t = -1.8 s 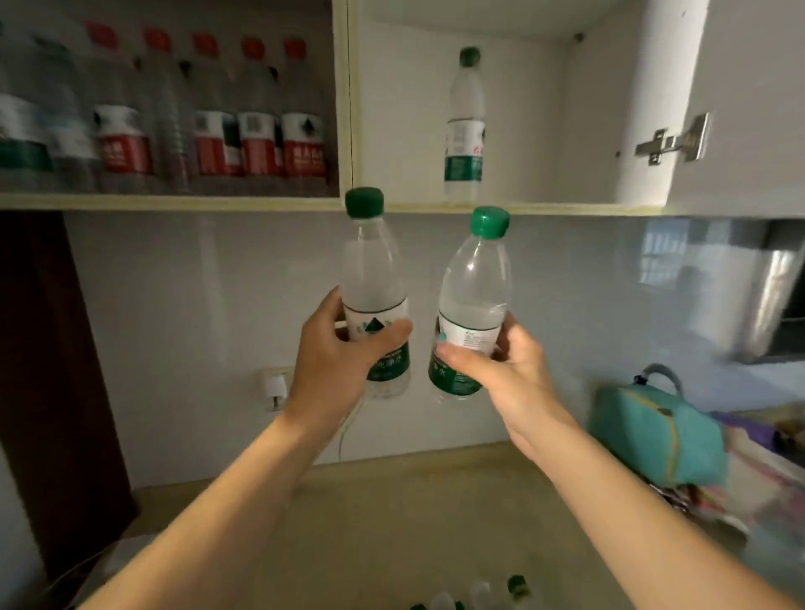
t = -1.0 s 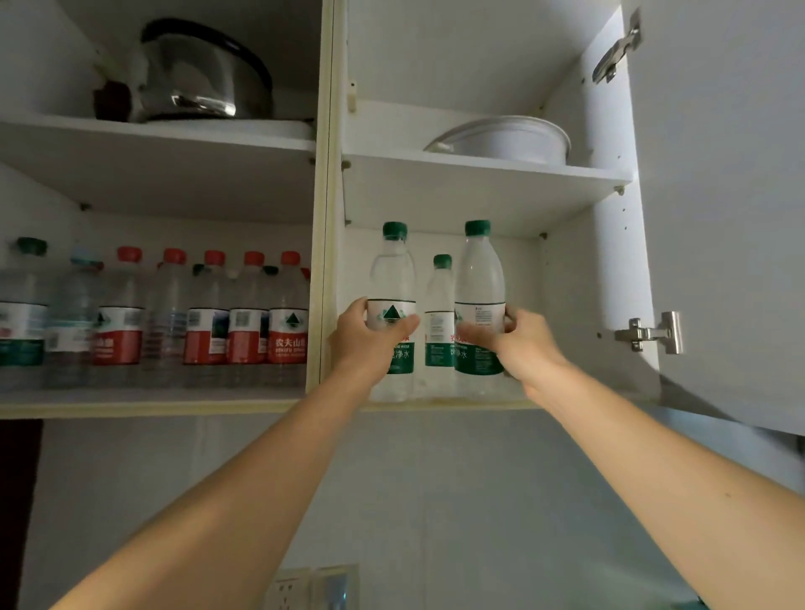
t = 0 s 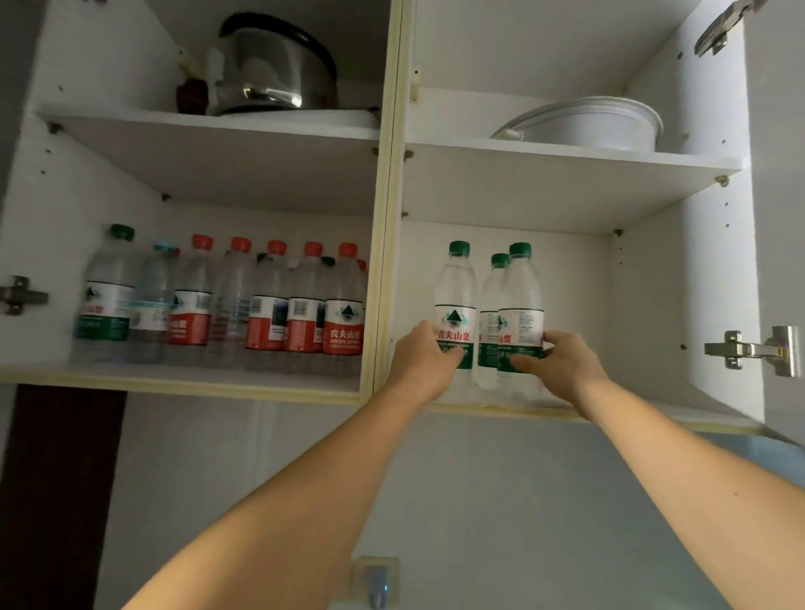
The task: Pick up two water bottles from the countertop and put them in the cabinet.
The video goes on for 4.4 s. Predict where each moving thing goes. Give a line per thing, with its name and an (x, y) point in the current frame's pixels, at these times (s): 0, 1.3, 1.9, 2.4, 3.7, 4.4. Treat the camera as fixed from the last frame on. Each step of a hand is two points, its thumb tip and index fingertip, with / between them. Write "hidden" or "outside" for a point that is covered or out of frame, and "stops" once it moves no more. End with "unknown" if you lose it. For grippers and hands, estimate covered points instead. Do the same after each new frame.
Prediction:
clear white-capped bottle with long neck: hidden outside outside outside outside (383, 598)
left hand: (459, 344)/(443, 328) outside outside outside outside outside/(383, 550)
right hand: (512, 358)/(521, 343) outside outside outside outside outside/(486, 563)

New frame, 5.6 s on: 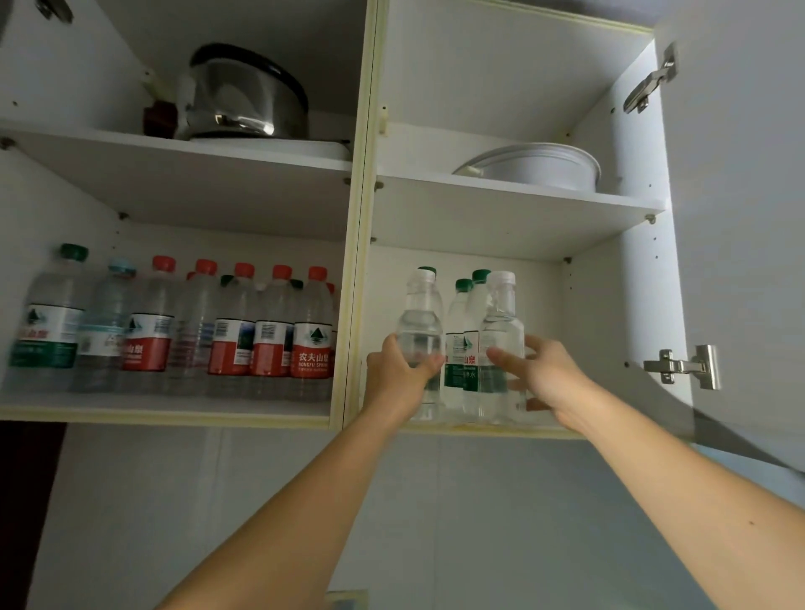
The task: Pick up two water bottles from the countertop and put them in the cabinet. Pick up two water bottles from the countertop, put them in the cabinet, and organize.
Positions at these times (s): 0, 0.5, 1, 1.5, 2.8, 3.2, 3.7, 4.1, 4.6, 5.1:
clear white-capped bottle with long neck: (419, 346) (426, 347) (431, 350) (435, 349) (469, 352) (481, 357) hidden hidden hidden hidden
clear white-capped bottle with long neck: (501, 348) (498, 347) (495, 349) (496, 349) (535, 354) (540, 354) hidden hidden hidden hidden
left hand: (441, 349)/(405, 331) (445, 365)/(425, 351) (447, 369)/(431, 358) (457, 369)/(431, 357) (489, 386)/(451, 359) (469, 389)/(461, 373) outside outside outside outside
right hand: (483, 347)/(499, 337) (481, 386)/(488, 364) (477, 384)/(488, 364) (476, 383)/(487, 362) (517, 381)/(534, 368) (553, 422)/(542, 404) outside outside outside outside

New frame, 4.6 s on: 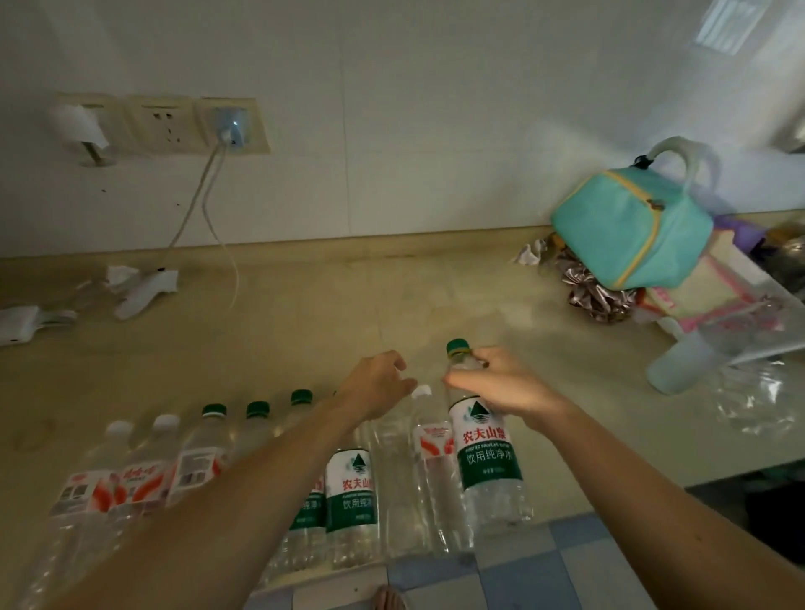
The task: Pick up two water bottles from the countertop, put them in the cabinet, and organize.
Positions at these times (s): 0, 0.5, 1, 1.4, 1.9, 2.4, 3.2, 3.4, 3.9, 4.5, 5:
white-capped Wahaha bottle with red label: (440, 468) (445, 468) (467, 364) (472, 353) (466, 347) (422, 254) hidden hidden hidden hidden hidden
green-capped water bottle with yellow neck ring: (484, 438) (510, 447) (518, 372) (515, 366) (510, 365) (505, 257) hidden hidden hidden hidden hidden
left hand: (416, 378)/(402, 366) (429, 389)/(423, 398) (474, 321)/(475, 299) (478, 332)/(485, 304) (484, 383)/(463, 334) (443, 296)/(429, 259) unknown
right hand: (446, 382)/(453, 383) (476, 403)/(484, 371) (501, 367)/(526, 330) (497, 359)/(518, 328) (484, 392)/(503, 358) (472, 305)/(497, 273) unknown

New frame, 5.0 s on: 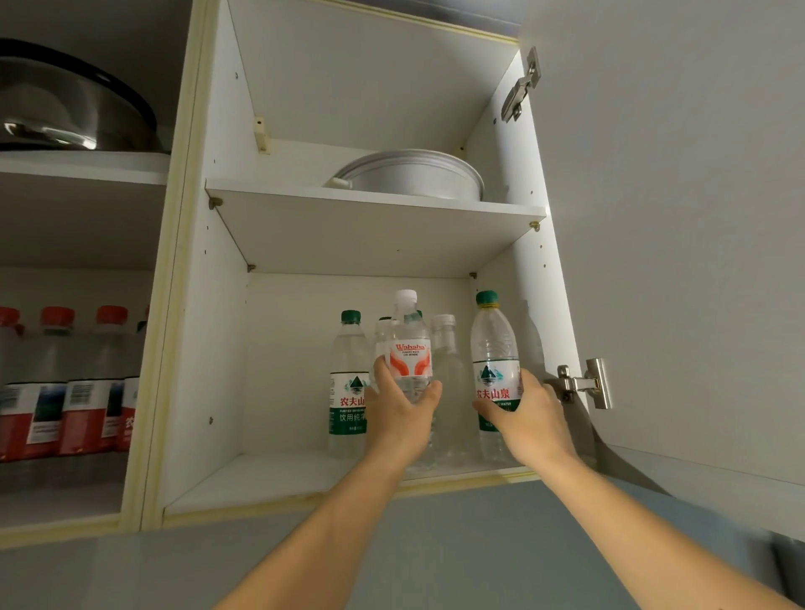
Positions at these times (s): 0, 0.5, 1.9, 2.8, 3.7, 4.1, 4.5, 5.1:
green-capped water bottle with green and white label: (350, 384) (350, 384) (274, 390) (269, 386) (272, 386) (265, 386) (264, 387) (258, 388)
clear white-capped bottle with long neck: (384, 377) (384, 377) (384, 377) (352, 397) (313, 398) (304, 397) (299, 397) (297, 393)
white-capped Wahaha bottle with red label: (407, 380) (454, 374) stops
left hand: (435, 375)/(393, 348) (349, 371)/(325, 342) (292, 394)/(254, 370) (288, 398)/(255, 371) (258, 410)/(281, 343) (265, 421)/(276, 347) (259, 415)/(268, 346) (319, 378)/(307, 351)
right hand: (474, 399)/(499, 385) (375, 416)/(429, 339) (419, 421)/(426, 361) (333, 408)/(374, 349) (303, 413)/(318, 372) (302, 416)/(312, 379) (295, 417)/(307, 379) (348, 353)/(346, 332)

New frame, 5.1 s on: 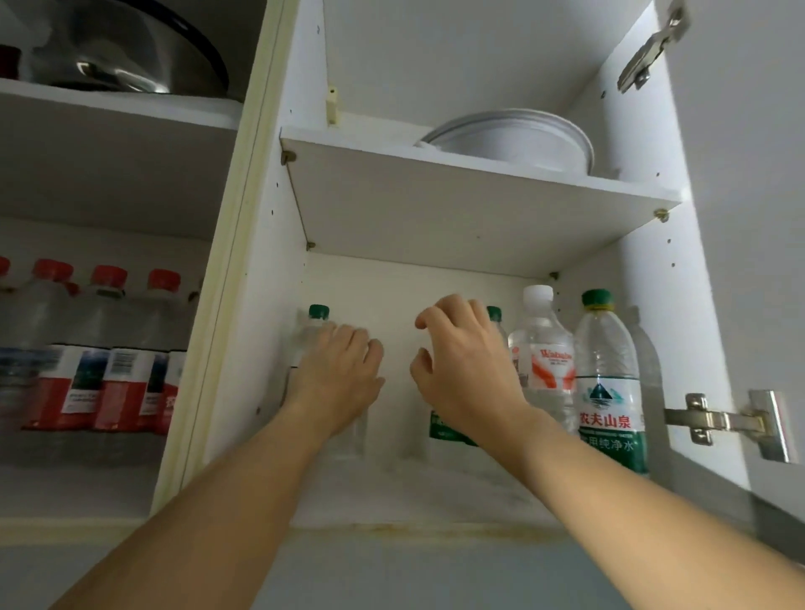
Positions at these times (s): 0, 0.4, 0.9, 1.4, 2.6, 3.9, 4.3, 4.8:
green-capped water bottle with green and white label: (496, 384) (496, 384) (496, 384) (496, 384) (468, 389) (429, 387) stops
green-capped water bottle with green and white label: (447, 402) (447, 402) (447, 402) (456, 390) (411, 389) (399, 384) stops
left hand: (380, 375)/(367, 342) (446, 388)/(436, 356) (489, 367)/(463, 335) (458, 371)/(431, 332) (424, 381)/(413, 348) (404, 428)/(408, 332) (407, 425)/(409, 331) (395, 432)/(404, 333)
right hand: (424, 348)/(422, 322) (517, 451)/(511, 411) (556, 472)/(541, 426) (533, 445)/(520, 391) (445, 398)/(437, 326) (431, 416)/(448, 354) (432, 431)/(451, 364) (429, 432)/(445, 388)

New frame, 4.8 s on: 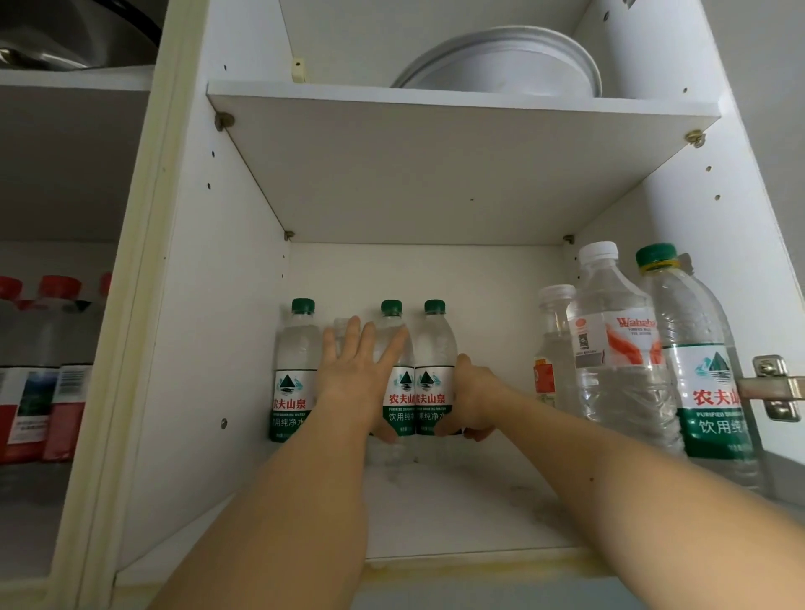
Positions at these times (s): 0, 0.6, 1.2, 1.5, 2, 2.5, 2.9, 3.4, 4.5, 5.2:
clear white-capped bottle with long neck: (557, 374) (557, 374) (567, 387) (559, 390) (461, 390) (443, 390) (350, 388) (332, 391) (332, 385) (332, 385)
white-capped Wahaha bottle with red label: (620, 365) (620, 365) (626, 372) (623, 373) (573, 373) (562, 375) (491, 377) (426, 378) (432, 380) (504, 380)
green-capped water bottle with yellow neck ring: (698, 371) (698, 371) (698, 371) (698, 371) (698, 371) (698, 371) (698, 371) (698, 371) (671, 371) (593, 379)
left hand: (397, 433)/(398, 320) (449, 364)/(425, 309) (580, 407)/(560, 346) (569, 402)/(555, 352) (458, 404)/(466, 362) (445, 403)/(446, 361) (361, 392)/(356, 334) (366, 391)/(329, 330) (467, 402)/(394, 295) (528, 399)/(459, 315)
right hand: (436, 430)/(451, 378) (501, 296)/(484, 270) (574, 344)/(636, 277) (576, 371)/(628, 296) (538, 364)/(582, 283) (536, 432)/(550, 360) (479, 431)/(484, 376) (413, 432)/(417, 365) (636, 383)/(700, 303) (562, 393)/(584, 335)

